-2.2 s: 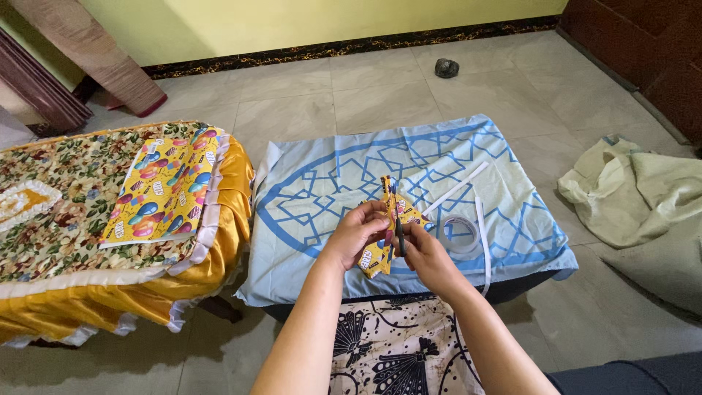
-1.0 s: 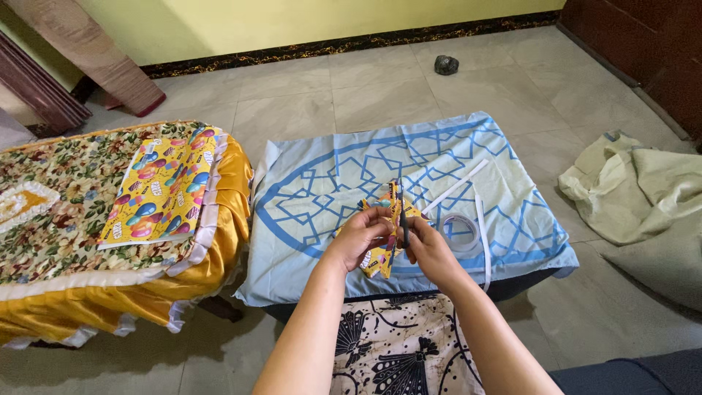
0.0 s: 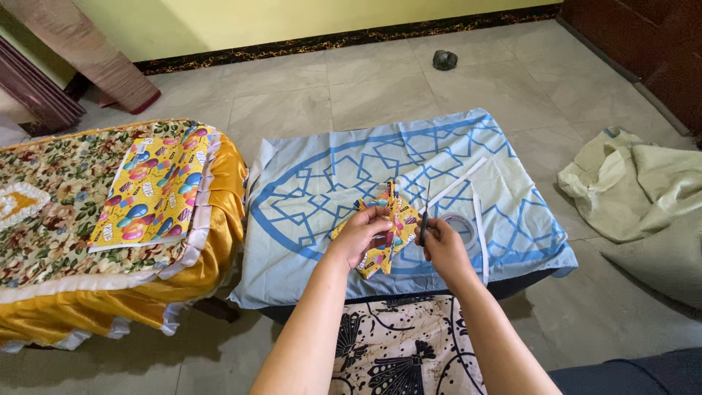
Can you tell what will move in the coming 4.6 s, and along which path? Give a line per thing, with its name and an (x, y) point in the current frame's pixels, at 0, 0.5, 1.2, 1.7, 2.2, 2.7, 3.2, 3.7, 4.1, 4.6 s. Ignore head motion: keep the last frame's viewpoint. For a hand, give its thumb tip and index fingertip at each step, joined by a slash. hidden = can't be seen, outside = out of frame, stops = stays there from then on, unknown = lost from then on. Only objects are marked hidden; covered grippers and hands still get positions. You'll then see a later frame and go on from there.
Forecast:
black-handled scissors: (423, 227) (415, 233) (419, 213) (428, 209) (431, 216) (431, 225) stops
pleated strip of yellow wrapping paper: (392, 216) (380, 217) (375, 217) (349, 209) (356, 219) (364, 225) (378, 227) (377, 238) (372, 237) (369, 236)
left hand: (390, 223)/(392, 217) (379, 221)/(383, 217) (374, 219)/(377, 218) (351, 210)/(352, 210) (357, 218)/(358, 215) (363, 224)/(364, 221) (375, 233)/(377, 230) (376, 238)/(380, 239) (372, 235)/(374, 243) (365, 238)/(373, 234)
right hand: (421, 231)/(416, 226) (416, 247)/(423, 238) (422, 229)/(431, 216) (432, 228)/(441, 216) (438, 233)/(448, 220) (404, 257)/(409, 258) (380, 228)/(380, 229) (382, 235)/(382, 235) (376, 236)/(375, 234) (372, 236)/(372, 233)

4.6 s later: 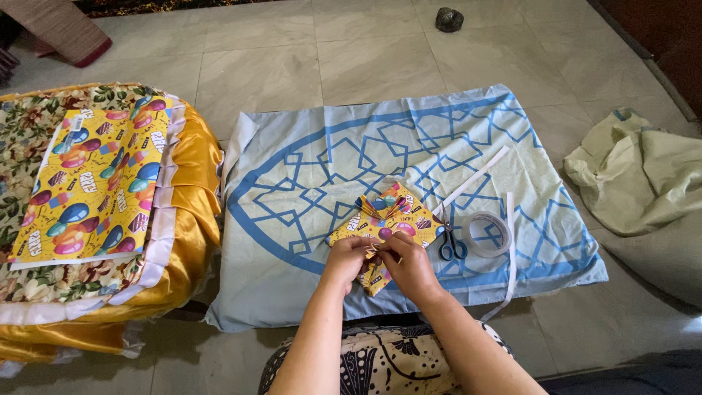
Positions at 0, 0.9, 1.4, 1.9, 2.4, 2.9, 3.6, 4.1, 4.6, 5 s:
pleated strip of yellow wrapping paper: (375, 249) (380, 231) (382, 228) (377, 220) stops
left hand: (369, 249)/(378, 243) (378, 238)/(379, 240) (378, 236)/(380, 238) (377, 233)/(378, 236) (383, 238)/(379, 240) (379, 233)/(382, 233) stops
right hand: (382, 253)/(381, 249) (384, 245)/(384, 244) (382, 245)/(383, 245) (380, 237)/(384, 226) (385, 229)/(384, 231) (391, 224)/(386, 228) (386, 233)/(381, 232) (388, 227)/(380, 229) (383, 235)/(379, 230) (382, 232)/(381, 228)

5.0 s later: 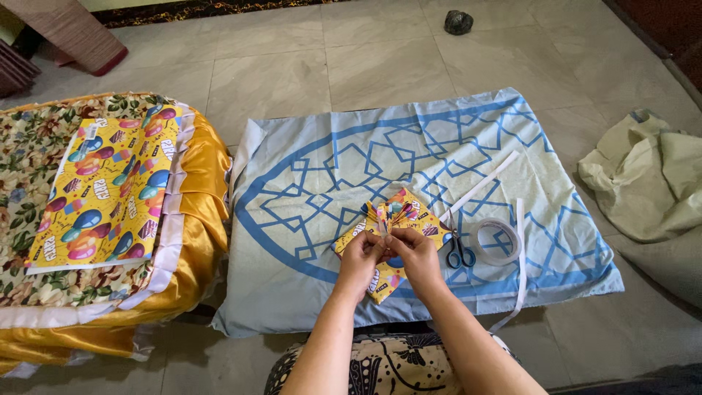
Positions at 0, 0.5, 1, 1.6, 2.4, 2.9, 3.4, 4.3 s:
pleated strip of yellow wrapping paper: (383, 225) (385, 225) (386, 224) (383, 222) (386, 226) (385, 233) (390, 261) (336, 244)
left hand: (384, 240)/(384, 244) (387, 240)/(389, 245) (392, 243)/(392, 243) (391, 245)/(392, 241) (392, 244)/(390, 247) (388, 243)/(391, 251) (394, 260)/(395, 260) (348, 239)/(332, 234)
right hand: (389, 238)/(387, 234) (388, 239)/(387, 243) (392, 235)/(389, 243) (387, 240)/(387, 241) (393, 236)/(385, 236) (386, 239)/(388, 239) (402, 233)/(393, 241) (401, 232)/(404, 211)

